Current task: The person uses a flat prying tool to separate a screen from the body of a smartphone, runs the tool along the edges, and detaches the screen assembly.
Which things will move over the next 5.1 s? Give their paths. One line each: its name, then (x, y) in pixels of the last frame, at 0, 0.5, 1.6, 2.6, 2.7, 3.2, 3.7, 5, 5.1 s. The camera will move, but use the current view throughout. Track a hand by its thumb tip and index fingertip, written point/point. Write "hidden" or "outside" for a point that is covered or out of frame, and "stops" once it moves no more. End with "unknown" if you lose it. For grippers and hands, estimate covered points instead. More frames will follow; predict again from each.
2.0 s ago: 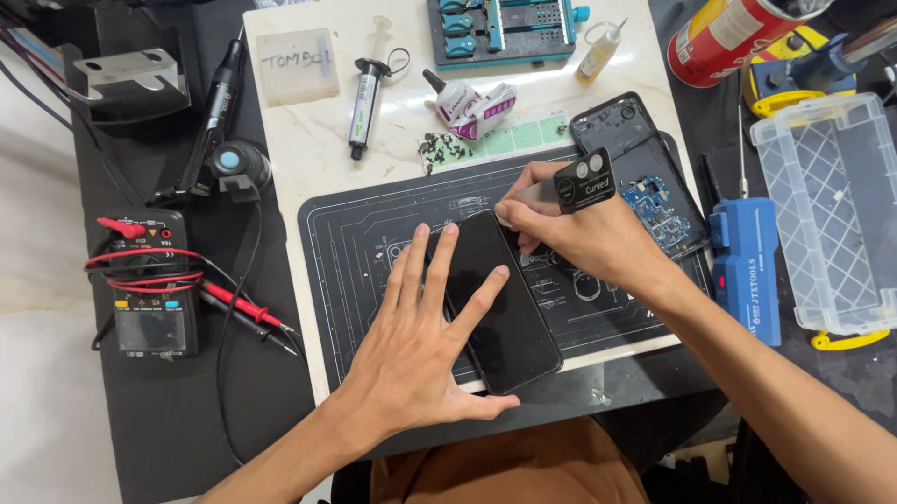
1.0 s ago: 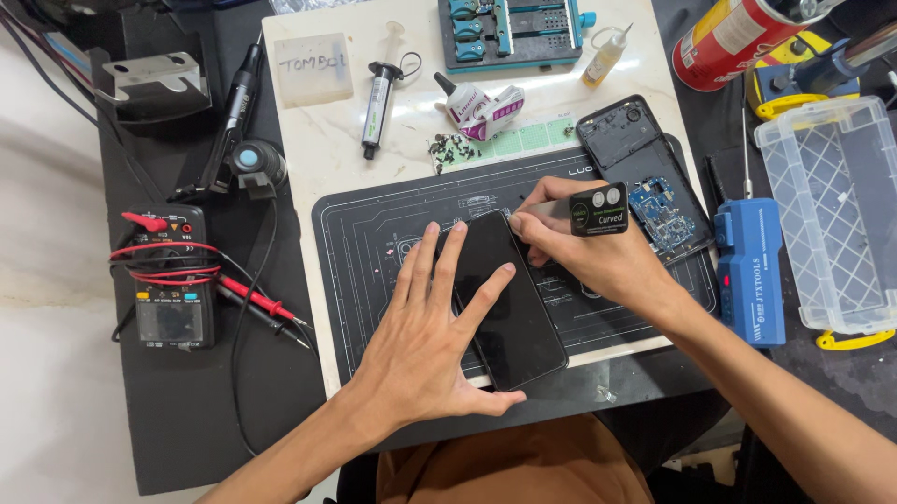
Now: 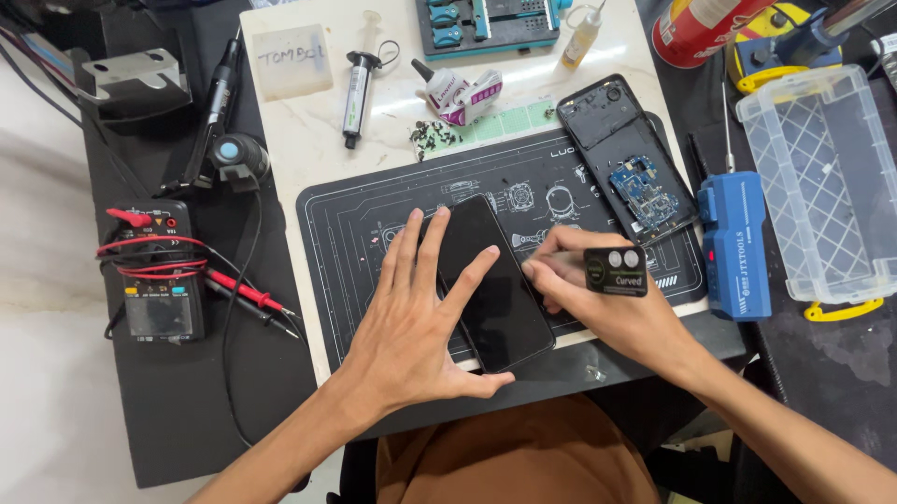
flat metal prying tool with black label: (590, 270) (606, 303) (627, 327) (701, 262) (709, 256) (713, 247) (627, 232) (540, 195) (540, 192)
left hand: (508, 383)/(493, 249) (505, 383)/(493, 249) (503, 380)/(497, 246) (532, 334)/(444, 243) (539, 322)/(457, 234) (458, 342)/(566, 291) (513, 353)/(465, 216) (524, 384)/(468, 227) (526, 387)/(468, 229)
right hand: (529, 271)/(533, 278) (543, 298)/(549, 304) (558, 333)/(565, 345) (614, 282)/(620, 298) (622, 268)/(621, 286) (632, 256)/(625, 266) (555, 239)/(548, 234) (488, 206)/(497, 206) (486, 205)/(499, 203)

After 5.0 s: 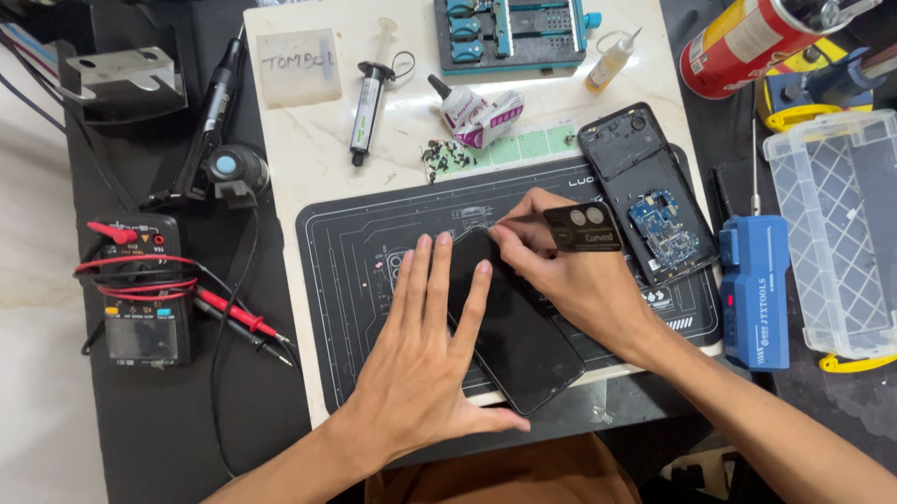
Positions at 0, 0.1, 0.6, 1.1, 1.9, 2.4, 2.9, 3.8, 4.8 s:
flat metal prying tool with black label: (556, 230) (556, 226) (562, 232) (568, 246) (642, 347) (671, 298) (570, 211) (566, 208) (561, 230)
right hand: (500, 237)/(510, 237) (498, 237)/(511, 235) (497, 241)/(511, 247) (505, 247)/(515, 256) (574, 350)/(587, 362) (590, 300)/(592, 310) (507, 235)/(519, 244) (503, 236)/(515, 242) (507, 247)/(522, 245)

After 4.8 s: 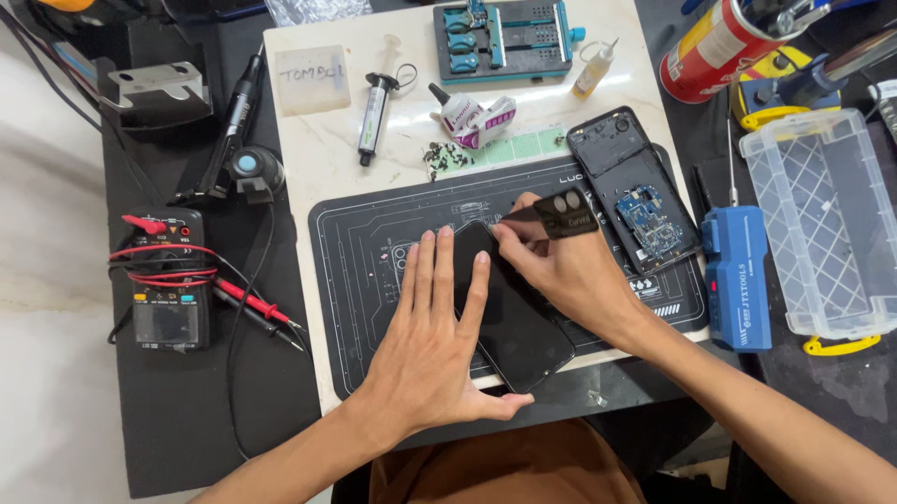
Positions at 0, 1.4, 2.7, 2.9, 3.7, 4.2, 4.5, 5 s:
flat metal prying tool with black label: (548, 218) (587, 292) (621, 298) (621, 286) (560, 227) (560, 228) (539, 247) (554, 258)
right hand: (500, 236)/(513, 235) (537, 293)/(548, 287) (572, 336)/(587, 326) (576, 334)/(599, 330) (497, 224)/(512, 229) (498, 228)/(516, 230) (492, 234)/(516, 236) (509, 249)/(523, 247)

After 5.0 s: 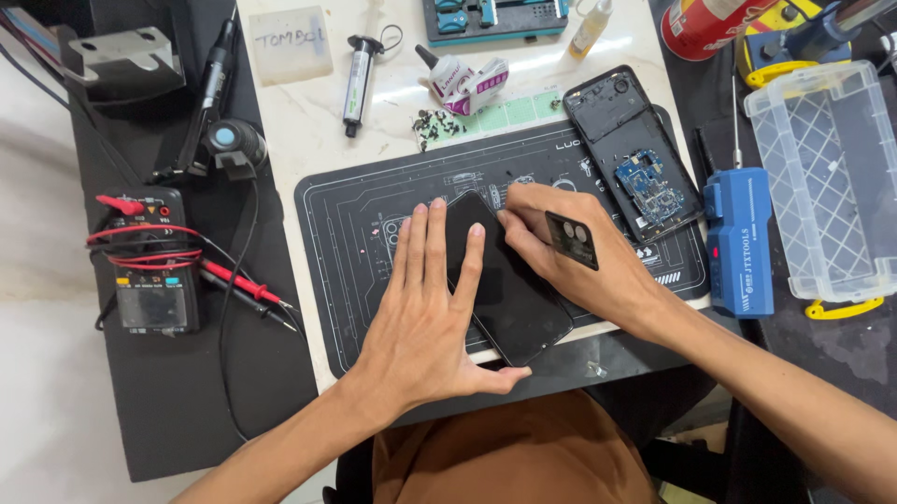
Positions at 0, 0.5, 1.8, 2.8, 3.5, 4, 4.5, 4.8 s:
flat metal prying tool with black label: (552, 232) (597, 287) (641, 292) (651, 296) (599, 284) (586, 293) (607, 310) (606, 316)
left hand: (526, 381)/(469, 225) (523, 379)/(471, 223) (511, 393)/(539, 254) (540, 374)/(547, 263) stops
right hand: (505, 223)/(520, 221) (544, 273)/(558, 272) (571, 319)/(579, 306) (594, 298)/(583, 301) (606, 292)/(604, 282) (592, 302)/(600, 284) (592, 297)/(601, 294) (592, 295)/(599, 308)

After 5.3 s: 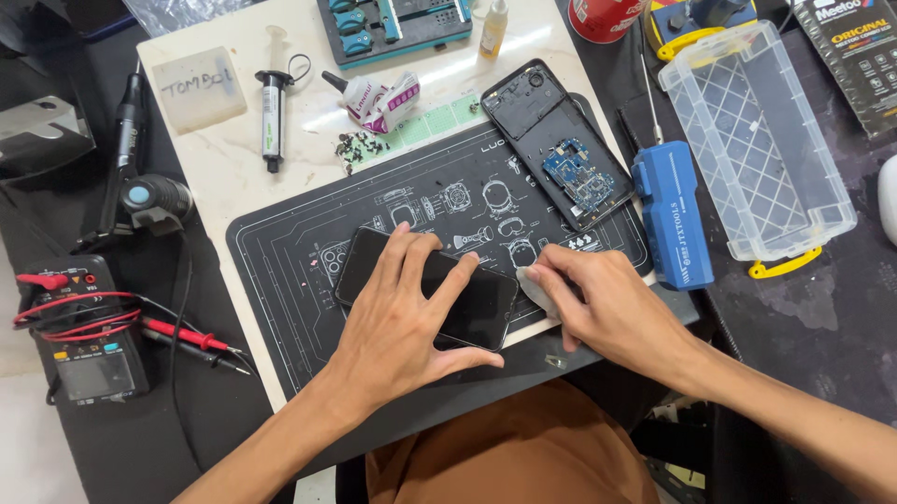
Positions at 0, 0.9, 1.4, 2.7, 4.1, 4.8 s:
flat metal prying tool with black label: (547, 300) (561, 312) (557, 283) (561, 208) (548, 202) (567, 240)
left hand: (497, 363)/(466, 256) (499, 358)/(459, 251) (499, 354)/(459, 246) (494, 335)/(445, 242) stops
right hand: (531, 276)/(535, 290) (536, 263)/(544, 287) (542, 260)/(520, 216) (524, 245)/(510, 240) (503, 247)/(505, 239) (505, 251)/(513, 252)

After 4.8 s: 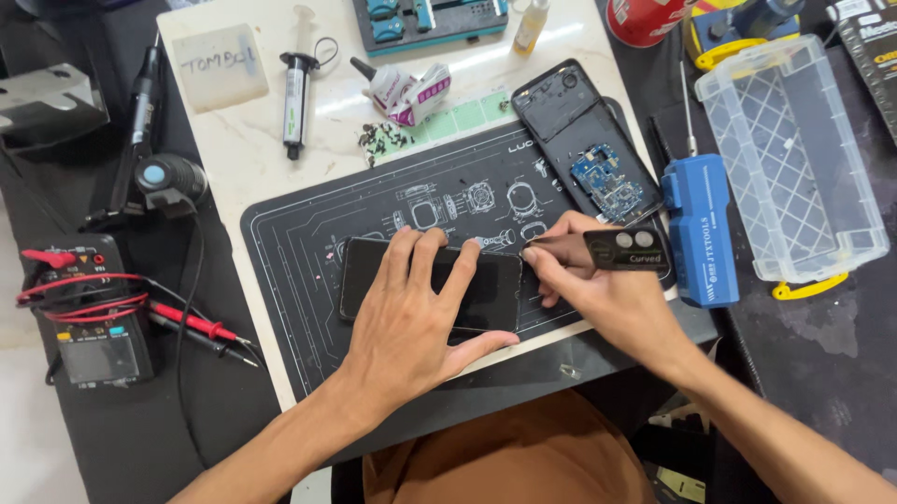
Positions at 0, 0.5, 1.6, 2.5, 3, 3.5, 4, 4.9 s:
black smartphone: (430, 286) (432, 287) (437, 300) (439, 300) (438, 302) (436, 303) (439, 299) (437, 295)
right hand: (530, 257)/(538, 259) (533, 258)/(539, 262) (528, 248)/(531, 249) (529, 254)/(537, 255) (531, 264)/(539, 274) (535, 276)/(540, 286) (534, 243)/(530, 242) (530, 247)/(532, 239)

